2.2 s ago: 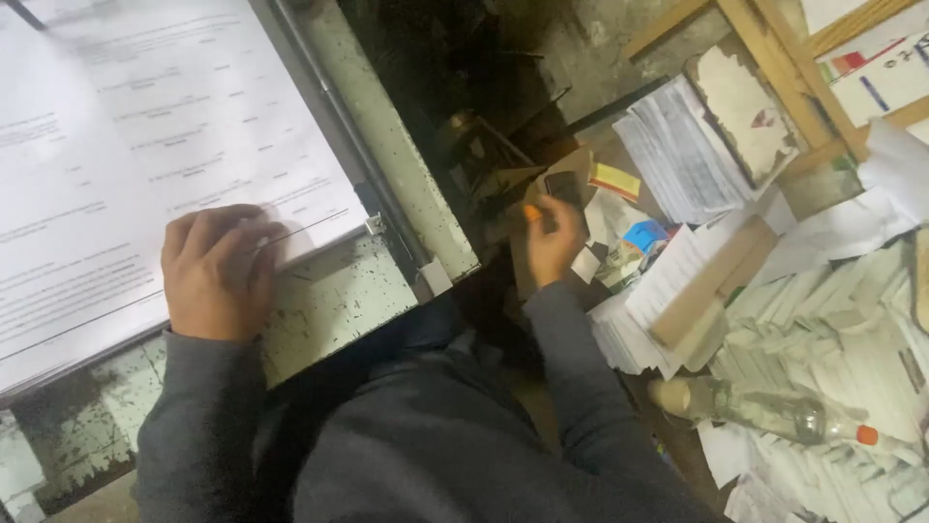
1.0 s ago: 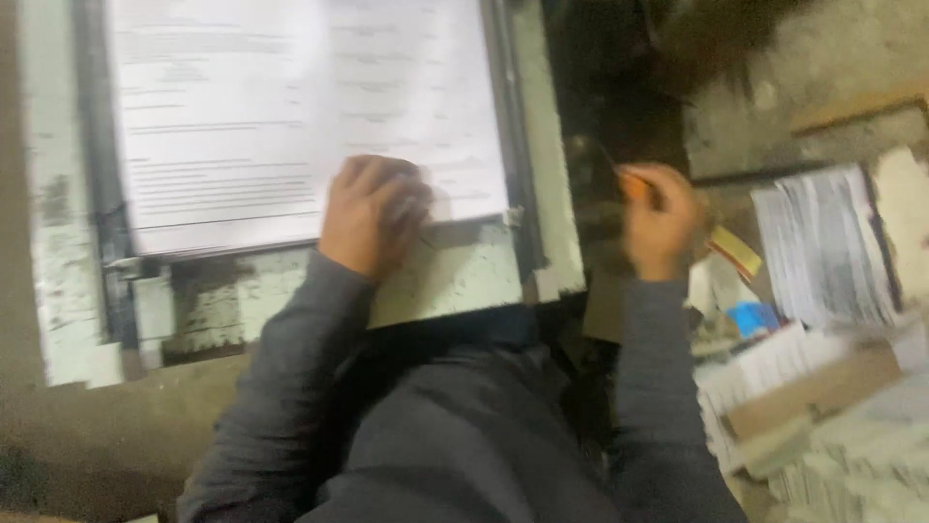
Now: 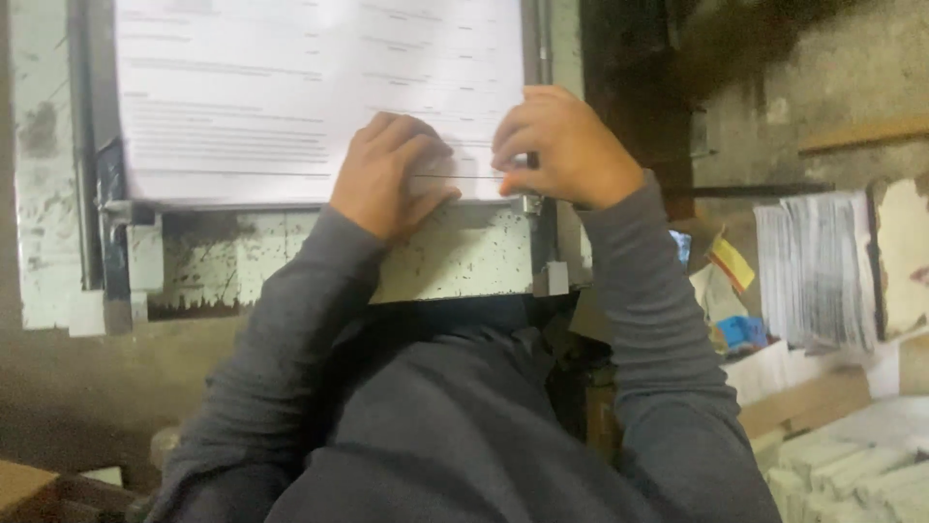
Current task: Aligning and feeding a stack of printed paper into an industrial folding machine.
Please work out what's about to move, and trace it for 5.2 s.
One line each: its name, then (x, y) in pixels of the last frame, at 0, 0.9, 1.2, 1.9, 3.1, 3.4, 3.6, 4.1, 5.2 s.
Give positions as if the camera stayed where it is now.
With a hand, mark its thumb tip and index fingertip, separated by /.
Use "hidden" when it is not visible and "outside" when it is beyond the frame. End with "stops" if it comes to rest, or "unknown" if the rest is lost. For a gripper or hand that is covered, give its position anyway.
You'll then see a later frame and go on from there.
stack of large printed paper sheets: (319, 80) (354, 83) (350, 83) (348, 86) stops
left hand: (461, 187)/(444, 162) (439, 176)/(432, 182) (433, 188)/(431, 173) (437, 187)/(430, 178) (439, 206)/(429, 175) (429, 189)/(431, 167) (431, 188)/(434, 167) (442, 196)/(431, 171) (447, 186)/(431, 171)
right hand: (492, 192)/(492, 174) (482, 167)/(493, 177) (485, 171)/(485, 162) (482, 164)/(483, 158) (476, 169)/(483, 155) (479, 155)/(481, 151) (484, 162)/(482, 147) (484, 174)/(487, 164) (474, 167)/(485, 165)

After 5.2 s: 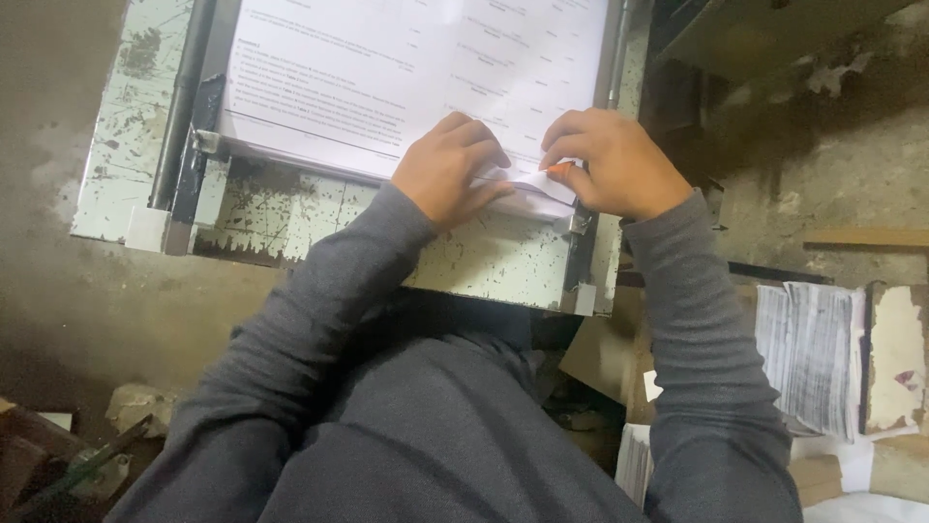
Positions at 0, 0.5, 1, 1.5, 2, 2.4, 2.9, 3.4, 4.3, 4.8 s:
left hand: (511, 184)/(500, 167) (498, 186)/(504, 161) (500, 185)/(501, 162) (497, 179)/(502, 161) (506, 191)/(501, 159) (496, 188)/(500, 160) (501, 189)/(497, 160) (492, 187)/(500, 157) stops
right hand: (541, 171)/(550, 173) (546, 161)/(545, 161) (543, 185)/(548, 174) (548, 172)/(545, 163) (543, 180)/(548, 174) (547, 176)/(548, 162) (540, 178)/(548, 174) (540, 196)/(547, 171) (548, 193)/(551, 174) (546, 167)/(548, 163)

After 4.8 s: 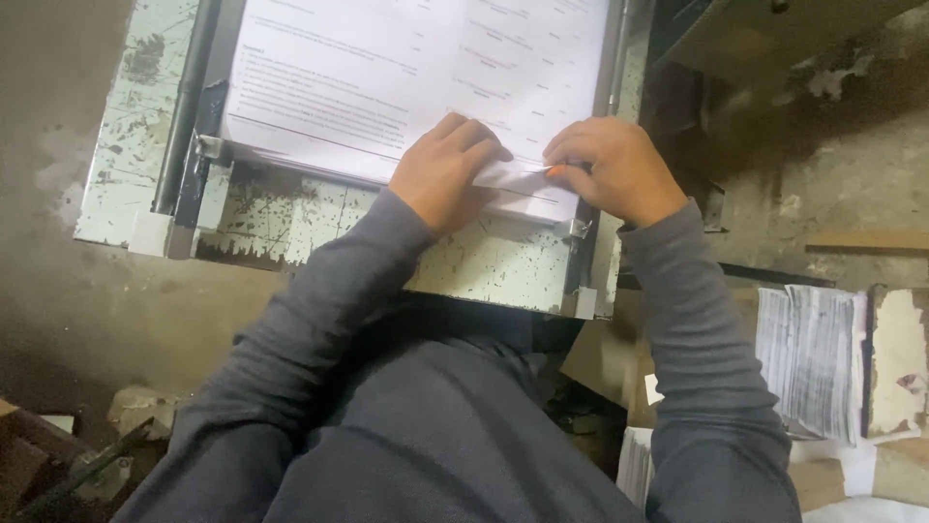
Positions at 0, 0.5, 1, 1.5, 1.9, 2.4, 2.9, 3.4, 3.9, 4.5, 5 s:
right hand: (547, 173)/(549, 168) (543, 183)/(549, 178) (562, 177)/(550, 164) (548, 184)/(549, 176) (541, 197)/(551, 177) (552, 178)/(547, 167) (546, 177)/(552, 169) (545, 201)/(546, 174) (540, 175)/(547, 171) (544, 184)/(546, 176) (547, 188)/(547, 169)

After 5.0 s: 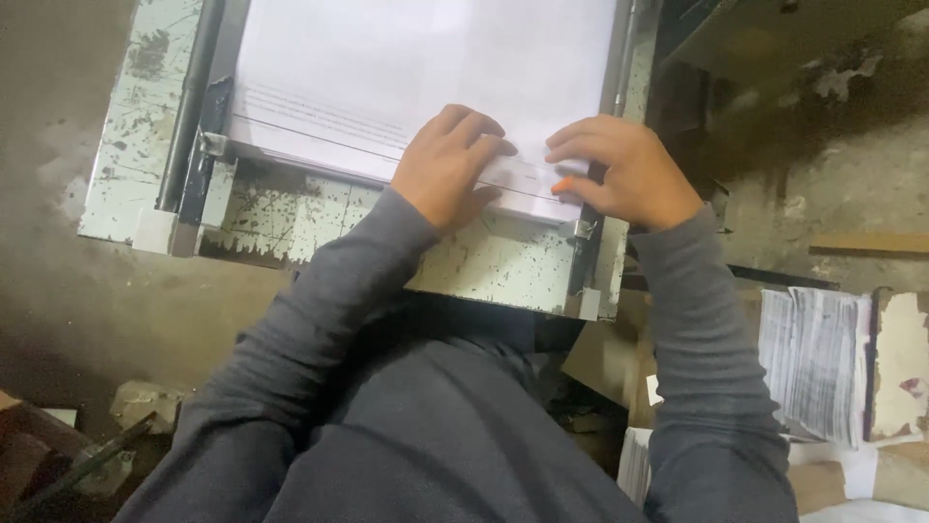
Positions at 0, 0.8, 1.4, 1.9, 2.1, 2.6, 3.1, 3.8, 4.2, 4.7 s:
left hand: (490, 186)/(501, 155) (500, 199)/(499, 161) (489, 180)/(489, 176) (490, 185)/(494, 164) (498, 189)/(495, 163) (502, 199)/(496, 169) (489, 183)/(495, 162) stops
right hand: (551, 187)/(552, 168) (548, 177)/(553, 173) (546, 171)/(552, 173) (552, 199)/(557, 177) (551, 185)/(555, 175) (553, 181)/(559, 174) (551, 191)/(552, 168) (552, 173)/(554, 167) (544, 198)/(551, 175) (551, 167)/(553, 163)

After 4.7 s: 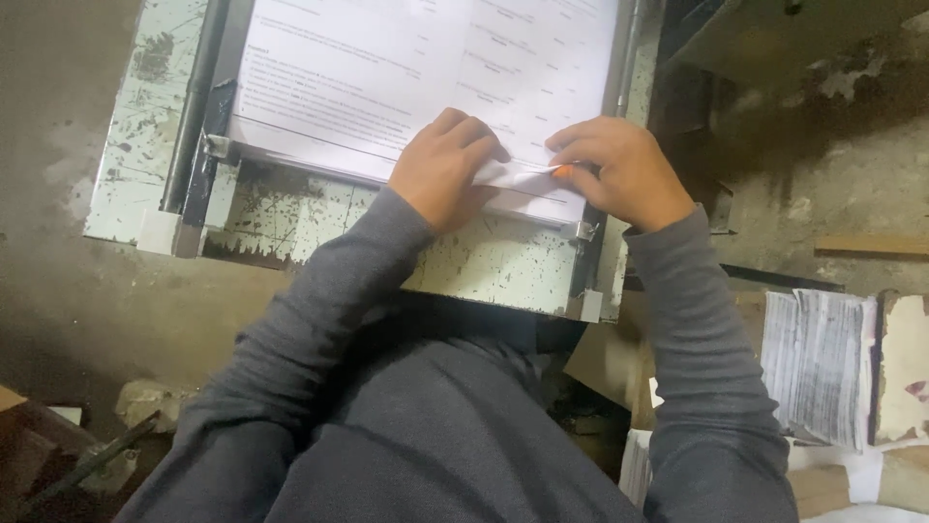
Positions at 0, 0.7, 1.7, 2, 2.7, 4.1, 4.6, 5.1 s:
right hand: (553, 170)/(555, 166) (548, 175)/(553, 169) (547, 182)/(552, 167) (547, 201)/(557, 176) (554, 174)/(557, 169) (559, 172)/(556, 173) (553, 205)/(552, 178) (553, 170)/(557, 166)

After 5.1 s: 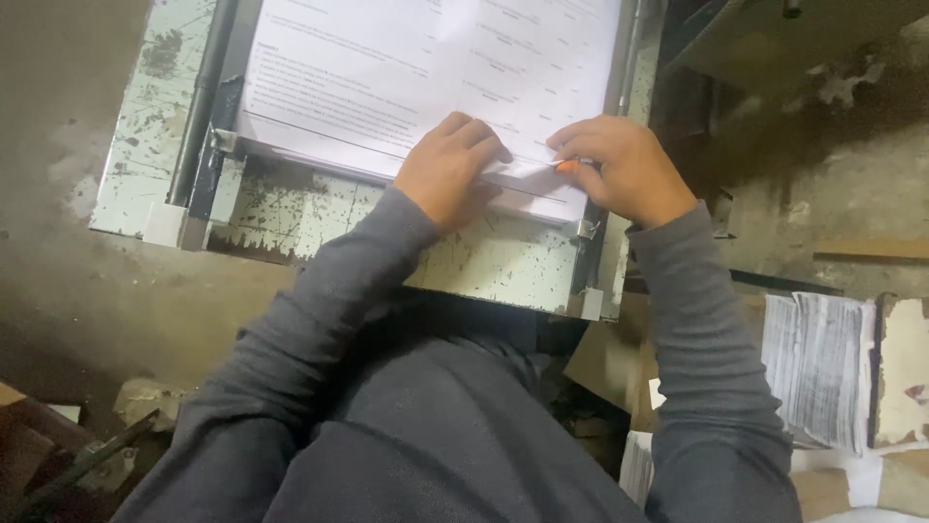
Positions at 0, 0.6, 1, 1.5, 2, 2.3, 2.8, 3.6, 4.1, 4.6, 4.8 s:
right hand: (555, 168)/(559, 163) (546, 184)/(560, 176) (558, 176)/(553, 165) (546, 174)/(558, 167) (549, 173)/(555, 168) (560, 165)/(552, 158) (547, 178)/(558, 173) (548, 193)/(555, 177) (550, 178)/(551, 165) (549, 181)/(554, 174) (552, 204)/(560, 180)

